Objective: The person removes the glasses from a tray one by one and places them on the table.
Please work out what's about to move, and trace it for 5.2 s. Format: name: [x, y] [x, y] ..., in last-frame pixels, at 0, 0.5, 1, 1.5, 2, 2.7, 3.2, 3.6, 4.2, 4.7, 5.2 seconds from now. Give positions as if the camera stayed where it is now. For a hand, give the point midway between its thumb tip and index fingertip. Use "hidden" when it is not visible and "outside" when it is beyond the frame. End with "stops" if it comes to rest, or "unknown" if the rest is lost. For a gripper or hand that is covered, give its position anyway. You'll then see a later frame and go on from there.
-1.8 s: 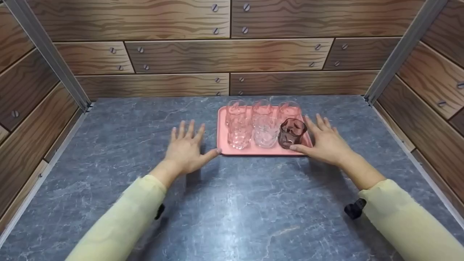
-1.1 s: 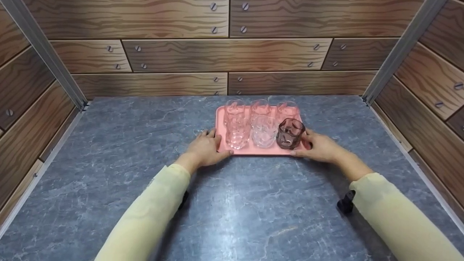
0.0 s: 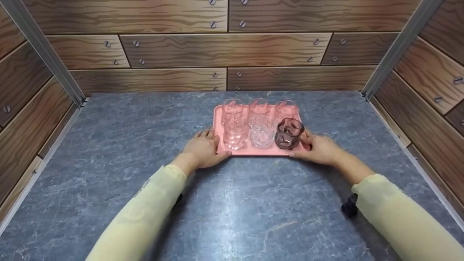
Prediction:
pink plastic tray: [260, 130] [257, 142] [254, 150] [251, 156] stops
pink-tinted faceted glass: [235, 134] [231, 146] [227, 155] [224, 163] [223, 164] [223, 165] [222, 164] [223, 163] [222, 163] [204, 152] [185, 125]
pink-tinted faceted glass: [233, 109] [228, 120] [224, 128] [220, 133] [220, 135] stops
clear faceted glass: [262, 133] [259, 144] [255, 153] [253, 159] stops
pink-tinted faceted glass: [259, 109] [255, 118] [252, 126] [248, 131] stops
pink-tinted faceted glass: [286, 110] [284, 120] [281, 127] [278, 132] stops
dark smoky faceted glass: [289, 133] [287, 145] [285, 154] [283, 160] stops
left hand: [232, 147] [226, 159] [221, 169] [218, 177] [217, 179] [223, 164] [230, 157] [233, 159] [233, 162] [213, 148] [195, 122]
right hand: [300, 146] [298, 159] [297, 167] [296, 173] stops

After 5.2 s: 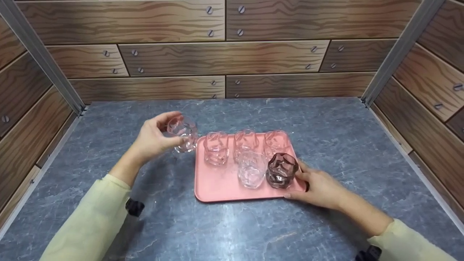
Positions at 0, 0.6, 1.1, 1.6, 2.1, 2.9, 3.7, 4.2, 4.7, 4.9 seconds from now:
left hand: [192, 131] [191, 123] [192, 124] [192, 127] [191, 126] [205, 127] [220, 144] [222, 145] stops

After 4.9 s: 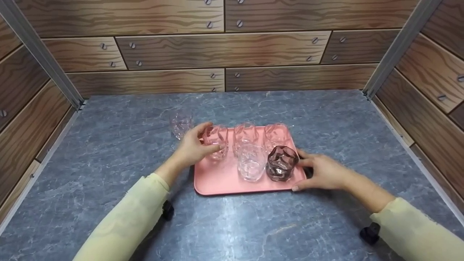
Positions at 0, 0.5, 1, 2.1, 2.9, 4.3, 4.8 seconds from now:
pink-tinted faceted glass: [216, 143] [215, 144] [194, 127] [146, 110] [152, 122] [153, 127] [153, 127]
left hand: [224, 138] [223, 139] [203, 124] [153, 107] [159, 119] [155, 120] [166, 114]

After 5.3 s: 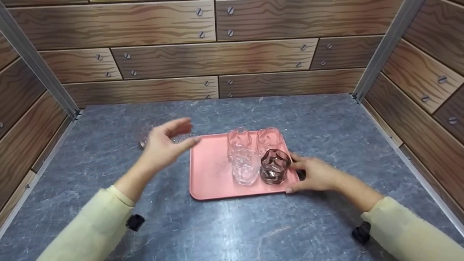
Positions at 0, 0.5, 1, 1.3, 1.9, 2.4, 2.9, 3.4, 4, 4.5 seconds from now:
clear faceted glass: [246, 167] [246, 167] [246, 167] [245, 166] [245, 167] [243, 169] [235, 163] [208, 148] [182, 138] [170, 140]
left hand: [203, 133] [239, 154] [248, 160] [251, 162] [255, 160] [253, 163] [243, 160] [217, 145] [189, 135] [178, 136]

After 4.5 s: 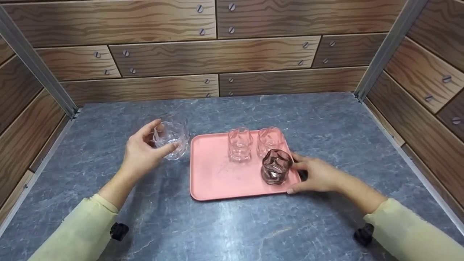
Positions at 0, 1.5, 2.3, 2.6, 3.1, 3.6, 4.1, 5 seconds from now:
clear faceted glass: [170, 140] [171, 151] stops
left hand: [178, 136] [180, 147] [175, 143] [175, 132] [219, 121] [245, 129] [250, 137] [252, 141]

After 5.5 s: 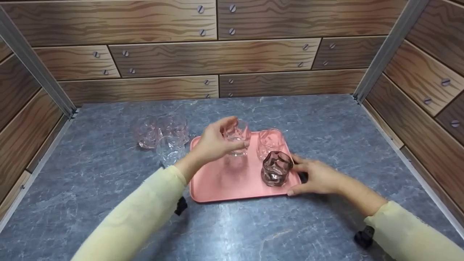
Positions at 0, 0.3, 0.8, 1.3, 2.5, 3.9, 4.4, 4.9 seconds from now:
pink-tinted faceted glass: [237, 138] [224, 129] [188, 122] [147, 128] [135, 151] [142, 155] stops
left hand: [249, 134] [237, 125] [203, 117] [163, 124] [149, 145] [155, 149] [154, 150] [146, 147]

